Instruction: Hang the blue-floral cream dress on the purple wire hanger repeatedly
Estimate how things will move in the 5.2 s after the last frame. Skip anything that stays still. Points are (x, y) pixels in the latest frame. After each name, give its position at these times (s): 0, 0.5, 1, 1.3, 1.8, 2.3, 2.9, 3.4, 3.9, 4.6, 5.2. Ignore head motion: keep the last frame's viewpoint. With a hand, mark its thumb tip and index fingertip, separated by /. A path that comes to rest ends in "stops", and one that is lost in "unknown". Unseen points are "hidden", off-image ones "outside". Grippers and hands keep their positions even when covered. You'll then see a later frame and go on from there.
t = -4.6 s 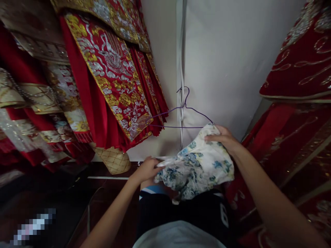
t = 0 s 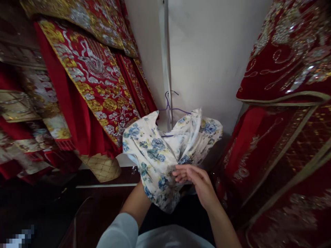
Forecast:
blue-floral cream dress: hidden (166, 152) (166, 155) (170, 152) (170, 151) (170, 150) (168, 153) (169, 159) (175, 170) (172, 168) (168, 166)
right hand: (186, 169)/(176, 168) (170, 168)/(174, 171) (174, 163)/(175, 169) (168, 171)/(168, 177) (168, 141)/(168, 146) (167, 126)/(165, 129) (170, 136)/(169, 140) (179, 157)/(177, 162) (181, 161)/(179, 163) (179, 148)/(178, 145) (183, 137)/(184, 138)

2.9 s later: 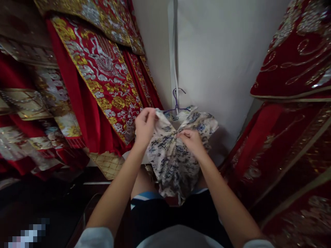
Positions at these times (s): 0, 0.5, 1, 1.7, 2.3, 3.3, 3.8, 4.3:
blue-floral cream dress: (177, 152) (176, 157) (184, 168) (180, 167) (175, 164) (184, 156) (184, 153) (183, 151)
left hand: (155, 110)/(156, 116) (144, 157)/(145, 151) (174, 162)/(177, 167) (160, 177)/(160, 178) (152, 167)/(146, 171) (156, 123)/(161, 123) (150, 132)/(148, 129) (152, 141)/(147, 133)
right hand: (178, 134)/(177, 139) (187, 155)/(185, 160) (190, 160)/(186, 162) (187, 147)/(187, 144) (190, 135)/(191, 137) (212, 124)/(214, 117) (211, 119)/(206, 124) (229, 129)/(221, 131)

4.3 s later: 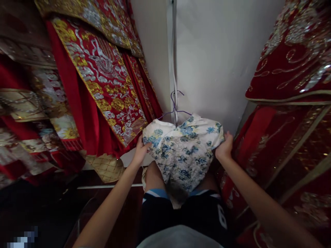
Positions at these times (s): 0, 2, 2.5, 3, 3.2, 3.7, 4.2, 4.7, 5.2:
blue-floral cream dress: (182, 152) (180, 148) (183, 155) (179, 152) (177, 153) (174, 149) (175, 147) (178, 148) (185, 146)
purple wire hanger: (175, 117) (190, 111) (178, 122) stops
right hand: (226, 130)/(218, 131) (232, 128)/(230, 128) (228, 143)/(229, 141) (181, 164)/(185, 173) (184, 164)/(187, 173) (182, 169)/(182, 174) (184, 169)/(183, 174) (186, 163)/(186, 166) (183, 170)/(189, 174)

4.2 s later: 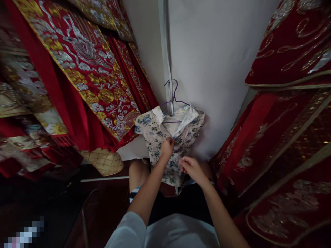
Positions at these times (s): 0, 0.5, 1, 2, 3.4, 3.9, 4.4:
blue-floral cream dress: (171, 140) (174, 140) (180, 138) (181, 144) (187, 156) (180, 170) (180, 178)
left hand: (174, 141)/(174, 142) (188, 153)/(184, 159) (182, 104)/(180, 109) (183, 122)/(179, 127) unknown
right hand: (180, 161)/(179, 166) (182, 155)/(182, 157) (179, 162)/(185, 166) (182, 116)/(180, 117) (210, 151)/(202, 151) (200, 162)/(205, 165) (189, 155)/(182, 167)

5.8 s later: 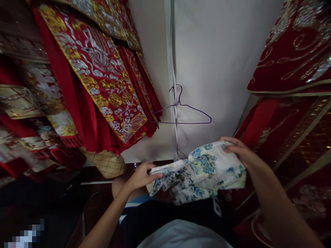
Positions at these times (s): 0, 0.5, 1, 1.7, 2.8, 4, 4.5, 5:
blue-floral cream dress: (199, 172) (201, 157) (178, 156) (195, 145) (183, 147) (146, 170) (163, 155) (171, 146)
purple wire hanger: (179, 113) (179, 114) (174, 117) (182, 115) (181, 112) (147, 137) (157, 121) (167, 106)
left hand: (162, 176)/(157, 178) (199, 164)/(194, 162) (154, 142)/(152, 142) (156, 146)/(156, 148) (163, 114)/(161, 117) (165, 100)/(163, 114) unknown
right hand: (224, 149)/(222, 144) (214, 110)/(210, 112) (190, 113)/(187, 114) (200, 109)/(198, 112) (210, 111)/(211, 115) (196, 130)/(192, 134) (204, 106)/(202, 113) (209, 103)/(207, 110)

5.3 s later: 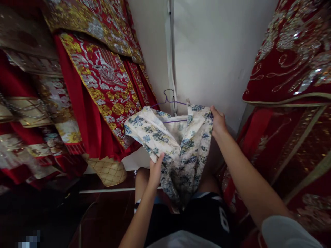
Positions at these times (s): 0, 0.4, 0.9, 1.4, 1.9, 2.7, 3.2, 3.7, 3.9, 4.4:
blue-floral cream dress: (175, 150) (180, 158) (167, 155) (166, 154) (178, 151) (177, 147) (180, 154) (177, 153) (184, 161) (185, 188)
purple wire hanger: (170, 111) (176, 122) stops
left hand: (163, 154)/(159, 147) (170, 168)/(168, 162) (172, 173)/(167, 164) (164, 173)/(158, 168) (181, 169)/(180, 165) (189, 177)/(188, 179) (177, 125)/(178, 126) (149, 147)/(154, 151) (168, 163)/(169, 166) (183, 164)/(184, 169)
right hand: (211, 106)/(209, 113) (220, 125)/(217, 129) (182, 158)/(182, 165) (184, 163)/(186, 167) (181, 167)/(182, 171) (178, 121)/(178, 124) (180, 124)/(181, 128) (184, 156)/(185, 160) (194, 162)/(194, 168) unknown

